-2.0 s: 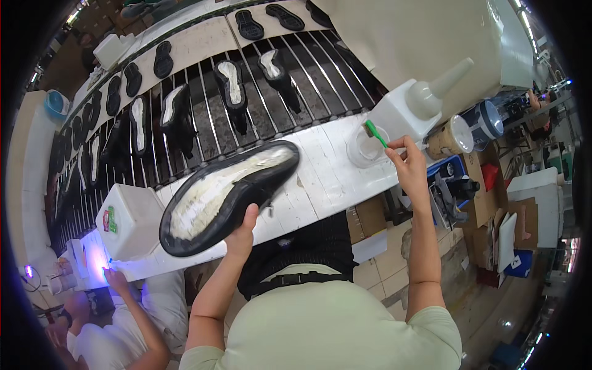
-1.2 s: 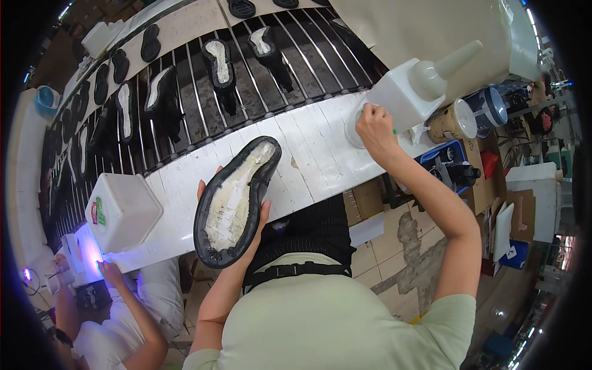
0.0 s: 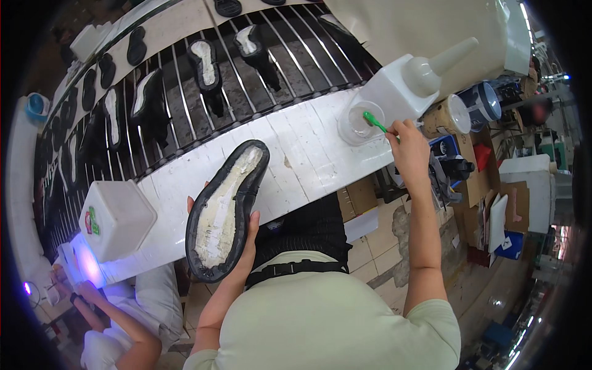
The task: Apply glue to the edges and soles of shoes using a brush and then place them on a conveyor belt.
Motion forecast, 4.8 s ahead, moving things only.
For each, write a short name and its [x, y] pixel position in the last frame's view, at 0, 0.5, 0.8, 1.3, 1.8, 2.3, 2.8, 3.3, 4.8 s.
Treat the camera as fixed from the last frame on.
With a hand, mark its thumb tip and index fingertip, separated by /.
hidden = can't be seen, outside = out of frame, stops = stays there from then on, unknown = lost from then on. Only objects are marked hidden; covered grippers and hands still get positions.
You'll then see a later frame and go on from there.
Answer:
black ankle boot with white underside: [226, 211] [221, 213] [220, 203] [243, 180] [260, 182] stops
green toothbrush: [380, 126] [377, 134] [379, 133] [373, 127] [396, 140] stops
left hand: [257, 214]/[221, 187] [250, 214]/[227, 181] [239, 197]/[208, 168] [245, 184]/[221, 164] [236, 206]/[242, 182] [230, 212]/[231, 181] [269, 188]/[268, 159] [261, 211]/[246, 188] [229, 134]/[235, 100]
right hand: [390, 134]/[393, 134] [382, 141]/[382, 138] [383, 140]/[385, 132] [372, 140]/[376, 135] [457, 195]/[466, 194] [484, 189]/[482, 186] [502, 198]/[505, 184] [251, 166]/[236, 157] [228, 180]/[230, 170]

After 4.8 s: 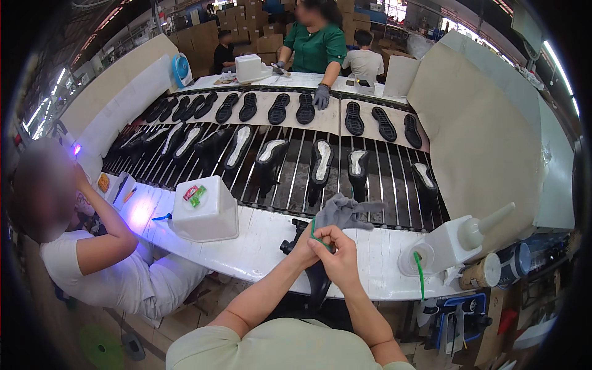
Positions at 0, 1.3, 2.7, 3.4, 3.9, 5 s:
green toothbrush: [421, 274] [421, 274] [421, 274] [421, 274] [421, 274] [424, 262]
left hand: [326, 218]/[340, 201] [266, 190]/[277, 167] [292, 179]/[306, 148] [256, 182]/[294, 148] [230, 235]/[216, 238] [290, 246]/[291, 239]
right hand: [310, 242]/[315, 238] [277, 271]/[278, 266] [323, 229]/[333, 223] [309, 268]/[320, 265] [275, 253]/[284, 227] [418, 270]/[426, 263]

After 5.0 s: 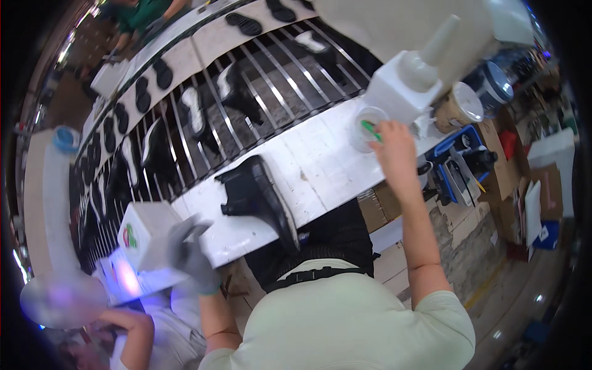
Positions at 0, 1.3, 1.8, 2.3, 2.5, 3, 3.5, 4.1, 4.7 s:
black ankle boot with white underside: [259, 199] [252, 227] [276, 222] [277, 221] [278, 221] [281, 220] [281, 221] [278, 221] [275, 220]
green toothbrush: [375, 132] [390, 132] [314, 209] [315, 207] [313, 193] [311, 151] [316, 195] [321, 230] [297, 221]
left hand: [197, 228]/[190, 221] [277, 226]/[255, 205] [280, 218]/[247, 201] [299, 220]/[263, 214] [297, 219]/[266, 216] [296, 219]/[272, 213] [293, 216]/[271, 212] [292, 212]/[264, 201] [295, 229]/[272, 184]
right hand: [375, 145]/[380, 132] [390, 143]/[393, 139] [314, 214]/[312, 205] [315, 213]/[317, 208] [315, 200]/[318, 198] [316, 156]/[323, 160] [317, 202]/[320, 202] [315, 234]/[318, 227] [295, 221]/[296, 213]

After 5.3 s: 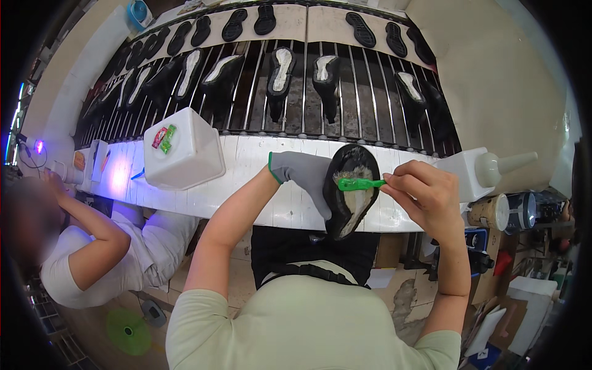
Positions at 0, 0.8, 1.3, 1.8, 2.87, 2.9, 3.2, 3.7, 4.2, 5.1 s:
black ankle boot with white underside: [352, 190] [344, 176] [301, 184] [296, 196] [351, 207] [352, 207] [355, 207] [351, 211] [342, 201] [354, 204]
green toothbrush: [368, 184] [375, 191] [436, 197] [432, 207] [385, 167] [386, 162] [384, 123] [389, 176] [388, 239] [385, 150]
left hand: [327, 219]/[349, 196] [322, 207]/[348, 182] [284, 158]/[315, 179] [283, 167]/[318, 181] [350, 205]/[340, 165] [352, 208]/[340, 165] [357, 215]/[341, 164] [350, 200]/[347, 171] [333, 178]/[336, 161] [352, 196]/[341, 160]
right hand: [387, 188]/[395, 184] [385, 193]/[390, 187] [438, 205]/[443, 209] [436, 211]/[433, 216] [395, 174]/[403, 171] [395, 170]/[402, 168] [395, 132]/[401, 137] [402, 182]/[414, 173] [396, 243]/[404, 232] [395, 155]/[403, 158]

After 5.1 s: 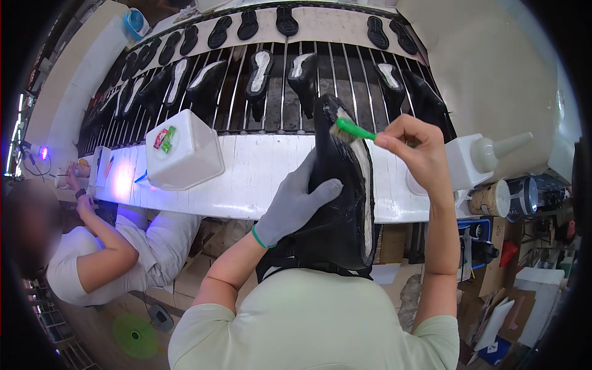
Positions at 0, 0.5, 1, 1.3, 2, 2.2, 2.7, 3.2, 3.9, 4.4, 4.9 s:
black ankle boot with white underside: [340, 190] [335, 188] [331, 185] [325, 190] [333, 225] [330, 232] [334, 237] [335, 222] [286, 175] stops
green toothbrush: [366, 135] [373, 161] [372, 173] [376, 215] [368, 200] [367, 195] [376, 206] [369, 192] [383, 126] [324, 183] [373, 176]
left hand: [337, 181]/[327, 149] [333, 175]/[330, 148] [318, 157]/[326, 149] [316, 154]/[327, 154] [356, 199]/[362, 196] [373, 240]/[379, 228] [370, 235]/[369, 229] [362, 222]/[370, 214] [306, 161]/[272, 133] [298, 171]/[277, 164] [315, 175]/[312, 152]
right hand: [377, 139]/[386, 142] [382, 162]/[392, 160] [383, 181]/[389, 178] [384, 217]/[391, 207] [375, 206]/[382, 193] [374, 202]/[380, 189] [382, 208]/[385, 195] [376, 196]/[383, 186] [388, 139]/[391, 134] [329, 190]/[338, 187] [380, 191]/[382, 181]

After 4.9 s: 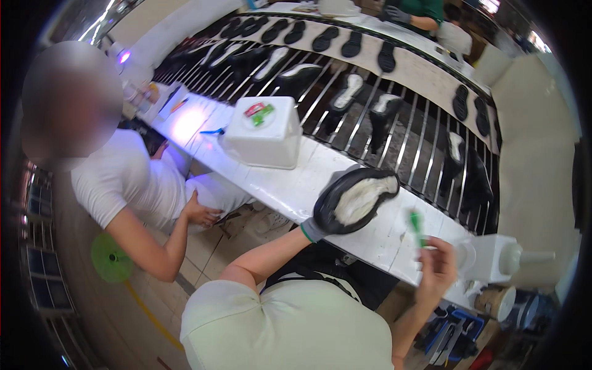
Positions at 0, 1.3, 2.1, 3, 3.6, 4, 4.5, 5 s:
black ankle boot with white underside: [356, 199] [337, 201] [340, 199] [425, 187] [414, 122] stops
green toothbrush: [420, 235] [460, 275] [460, 275] [460, 275] [460, 275] [460, 274] stops
black ankle boot with white underside: [476, 183] [476, 183] [476, 183] [476, 183] [476, 183] [474, 179] [475, 172] [359, 221]
left hand: [374, 212]/[383, 191] [351, 229]/[348, 201] [356, 225]/[351, 195] [380, 208]/[380, 172] [363, 209]/[371, 191] [387, 200]/[396, 181] [402, 212]/[405, 187] [375, 241]/[388, 218]
right hand: [422, 250]/[427, 243] [518, 323]/[332, 272] [460, 294]/[378, 239] [416, 209]/[420, 199] [430, 158]/[446, 147] [471, 185]/[488, 188] [474, 206]/[499, 194] [457, 278]/[464, 276]

